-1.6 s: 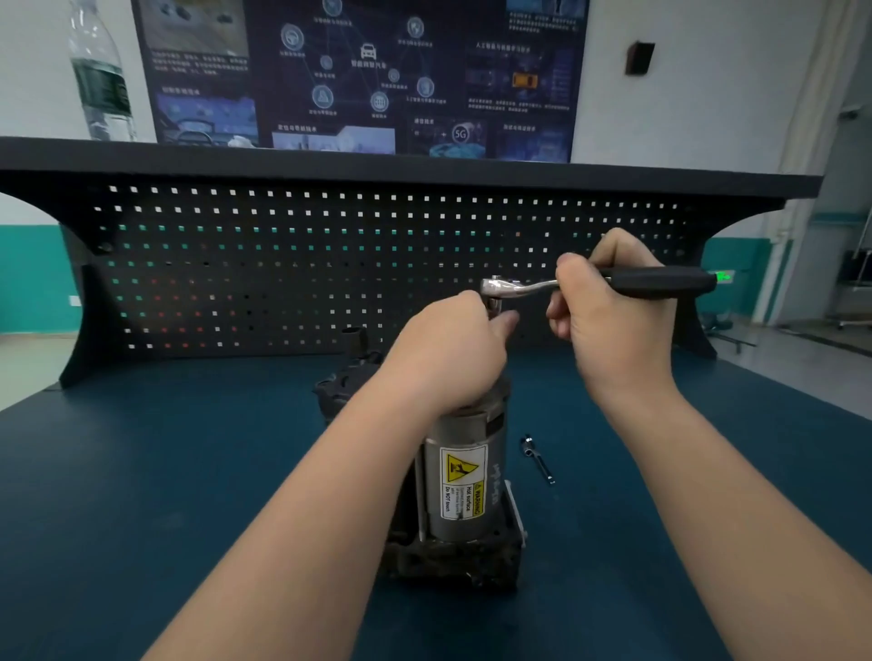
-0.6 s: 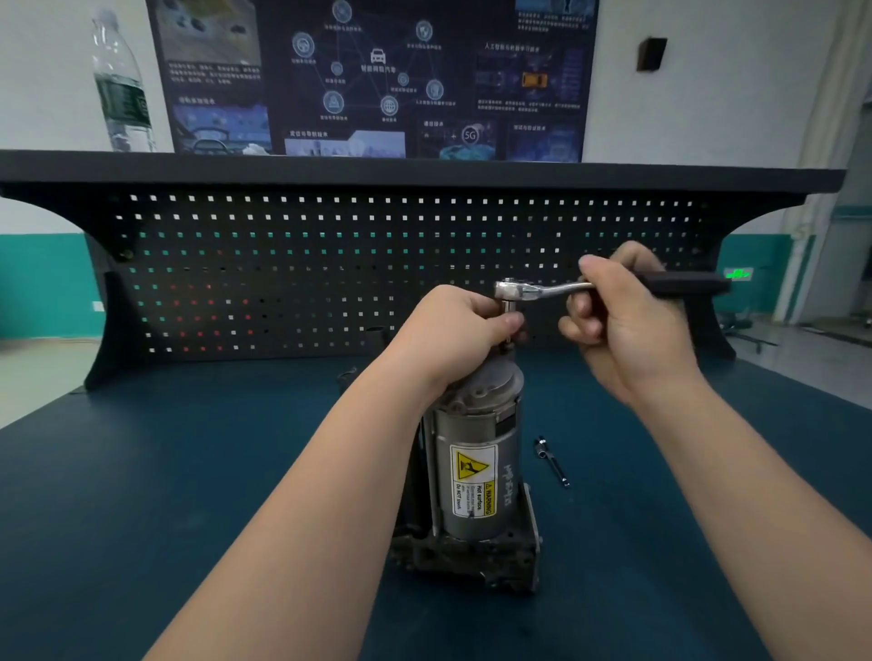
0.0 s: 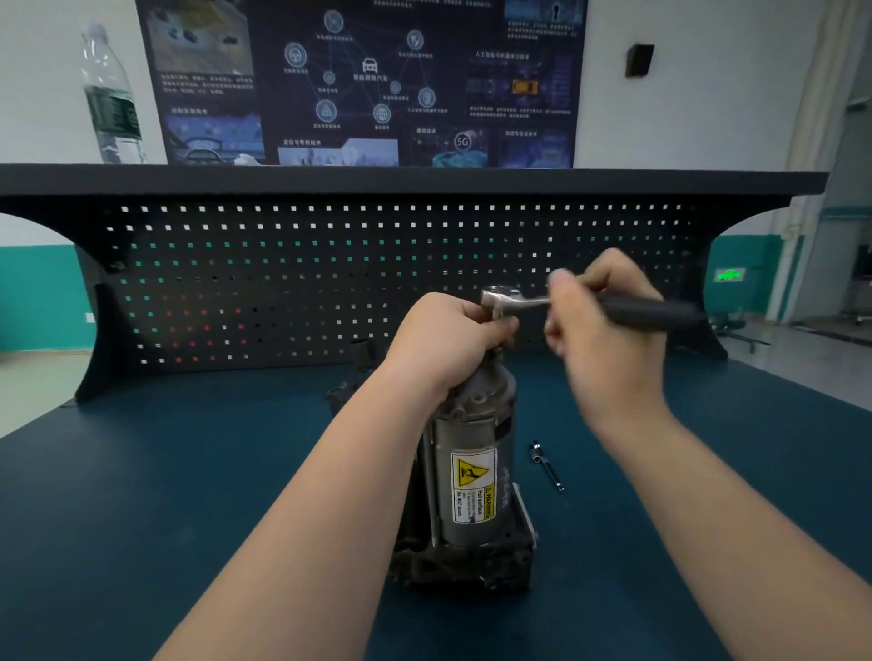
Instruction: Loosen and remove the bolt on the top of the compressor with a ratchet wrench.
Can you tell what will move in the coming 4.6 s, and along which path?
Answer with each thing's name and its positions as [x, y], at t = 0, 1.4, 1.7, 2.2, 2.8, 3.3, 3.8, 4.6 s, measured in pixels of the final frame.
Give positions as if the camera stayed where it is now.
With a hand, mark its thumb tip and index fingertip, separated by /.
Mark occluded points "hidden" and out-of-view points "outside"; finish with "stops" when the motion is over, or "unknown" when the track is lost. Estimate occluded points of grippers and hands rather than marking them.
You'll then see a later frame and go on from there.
ratchet wrench with black handle: [594, 305] [589, 285] [602, 286] [603, 296] [585, 283] [581, 280] [596, 273] [582, 286]
left hand: [513, 320]/[515, 337] [522, 322]/[519, 331] [520, 323]/[525, 325] stops
right hand: [554, 273]/[579, 315] [559, 266]/[590, 285] [560, 259]/[592, 297] [561, 265]/[585, 308] [556, 267]/[582, 282] [572, 241]/[574, 268] [580, 236]/[585, 274] [561, 264]/[573, 284]

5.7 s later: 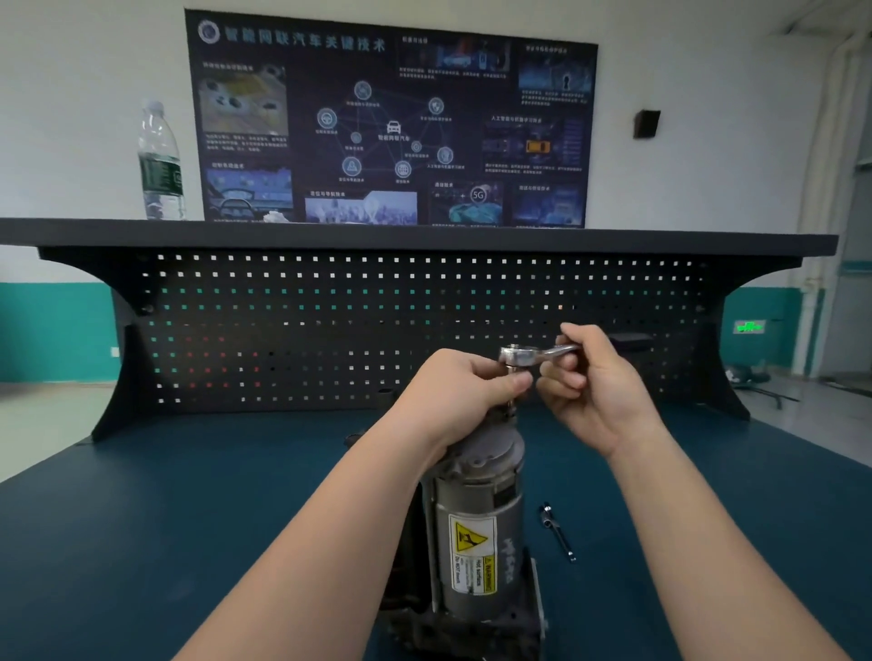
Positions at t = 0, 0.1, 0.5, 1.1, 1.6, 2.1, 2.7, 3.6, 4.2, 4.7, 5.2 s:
ratchet wrench with black handle: [578, 348] [600, 346] [575, 345] [567, 351] [617, 355] [600, 390] [620, 372] [623, 365] [612, 372] [583, 340] [596, 334]
grey compressor with yellow warning label: [461, 542] [460, 535] [460, 536] [467, 538] [469, 538] [472, 539] [473, 537] [466, 539] [464, 539] [458, 524] [464, 525]
left hand: [533, 373]/[535, 387] [530, 376]/[529, 390] [533, 377]/[535, 385] [535, 375]/[540, 381] [538, 377]/[542, 381] [535, 381]/[543, 383] [535, 379]/[541, 378] [538, 380]/[531, 381] [534, 380]/[530, 381] [513, 375]/[522, 382] [531, 374]/[521, 379]
right hand: [559, 327]/[571, 348] [574, 312]/[581, 345] [555, 323]/[564, 340] [561, 331]/[569, 350] [586, 319]/[592, 347] [559, 333]/[570, 386] [574, 321]/[583, 368] [581, 322]/[583, 365] [572, 328]/[575, 375] [534, 316]/[547, 352] [554, 318]/[561, 336]

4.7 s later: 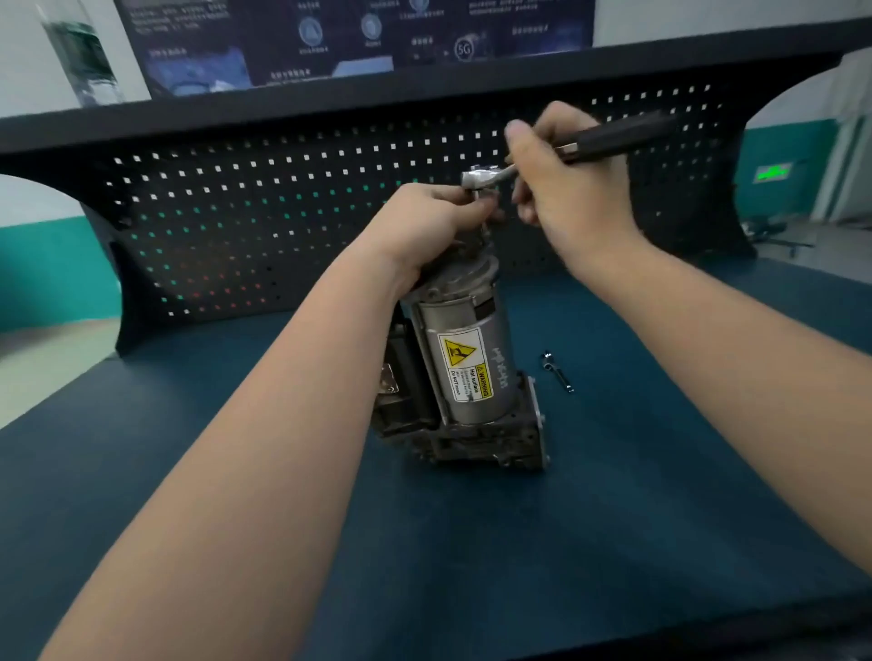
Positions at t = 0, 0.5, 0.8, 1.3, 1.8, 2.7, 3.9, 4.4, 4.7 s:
ratchet wrench with black handle: [568, 150] [584, 146] [530, 199] [616, 152] [603, 150] [615, 160] [586, 172] [600, 190] [580, 170]
left hand: [497, 207]/[506, 214] [515, 203]/[505, 211] [493, 214]/[506, 237] [512, 214]/[515, 224] [522, 207]/[520, 217] [521, 212]/[521, 217] [530, 214]/[525, 218] [526, 212]/[523, 207] [524, 205]/[529, 210]
right hand: [513, 132]/[528, 170] [538, 136]/[545, 152] [501, 155]/[508, 198] [562, 136]/[586, 146] [544, 121]/[573, 152] [560, 139]/[588, 163] [535, 130]/[544, 182] [556, 140]/[563, 190] [559, 146]/[564, 168]

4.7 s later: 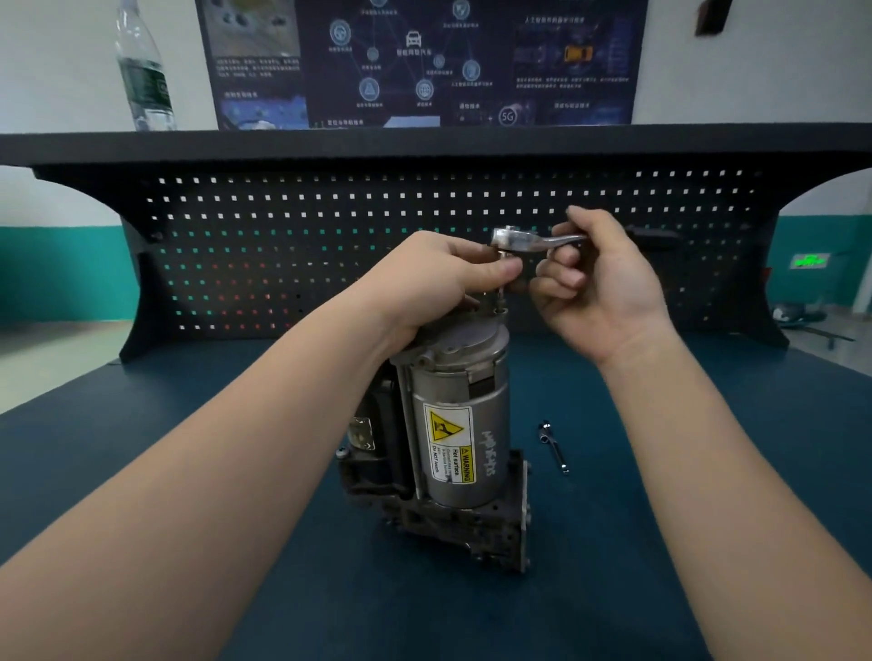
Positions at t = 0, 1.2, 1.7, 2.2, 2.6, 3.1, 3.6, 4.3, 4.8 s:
ratchet wrench with black handle: [586, 240] [577, 270] [570, 293] [576, 285] [618, 234] [614, 236] [619, 236] [604, 246] [631, 238]
right hand: [566, 213]/[567, 236] [531, 209]/[535, 266] [533, 213]/[537, 271] [534, 202]/[536, 269] [579, 203]/[564, 233] [576, 203]/[563, 233] [581, 206]/[568, 235] [555, 199]/[547, 251] [582, 201]/[560, 241]

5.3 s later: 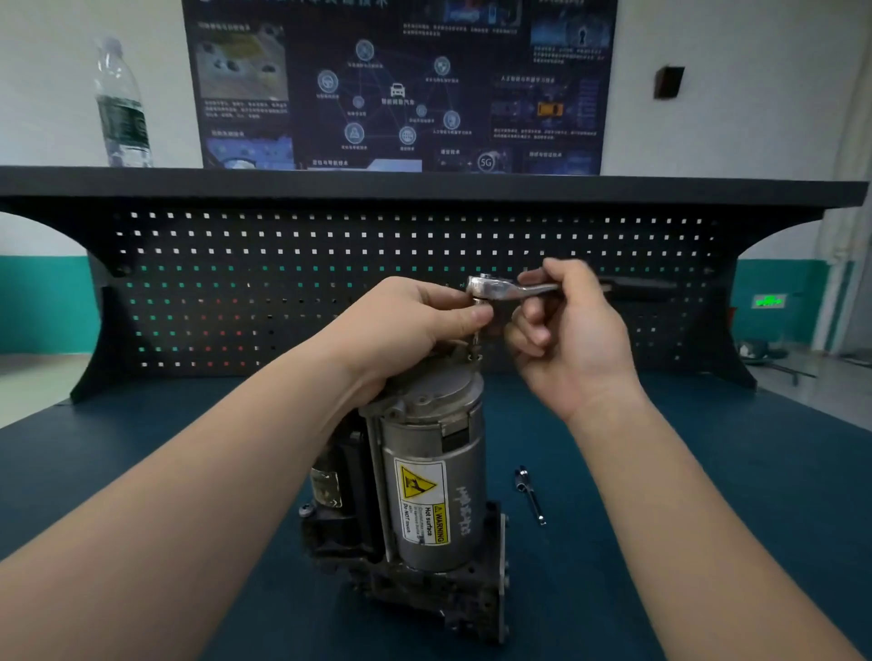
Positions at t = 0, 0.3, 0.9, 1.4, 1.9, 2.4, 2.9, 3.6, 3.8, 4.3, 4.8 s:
ratchet wrench with black handle: [572, 288] [566, 316] [570, 285] [569, 285] [572, 293] [570, 295] [589, 284] [566, 280] [541, 339] [563, 330] [594, 302]
right hand: [539, 264]/[527, 287] [513, 260]/[507, 312] [534, 260]/[521, 283] [551, 250]/[552, 279] [518, 257]/[505, 284] [516, 262]/[500, 288] [543, 250]/[519, 283] [545, 264]/[535, 279] [491, 290]/[481, 307] [513, 280]/[496, 307] [552, 273]/[533, 297]

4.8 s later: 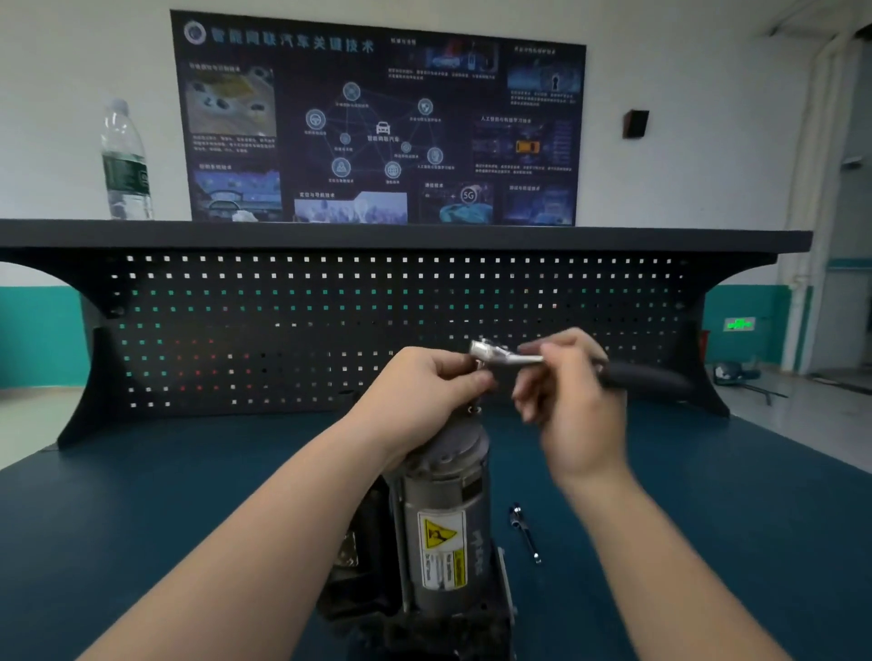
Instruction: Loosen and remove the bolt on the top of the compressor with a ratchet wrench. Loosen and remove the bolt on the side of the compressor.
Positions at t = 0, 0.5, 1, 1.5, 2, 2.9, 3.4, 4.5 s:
ratchet wrench with black handle: [580, 367] [558, 340] [574, 378] [525, 337] [532, 344] [578, 329] [531, 379] [546, 466]
left hand: [490, 373]/[509, 374] [488, 365]/[501, 375] [492, 368]/[502, 373] [491, 368]/[501, 379] [490, 368]/[501, 381] [487, 379]/[479, 396] [482, 330]/[468, 351] [451, 306]/[445, 353]
right hand: [543, 339]/[527, 362] [529, 329]/[514, 344] [534, 348]/[531, 383] [514, 314]/[528, 332] [527, 326]/[538, 343] [525, 289]/[521, 310] [466, 379]/[492, 383] [559, 477]/[546, 478]

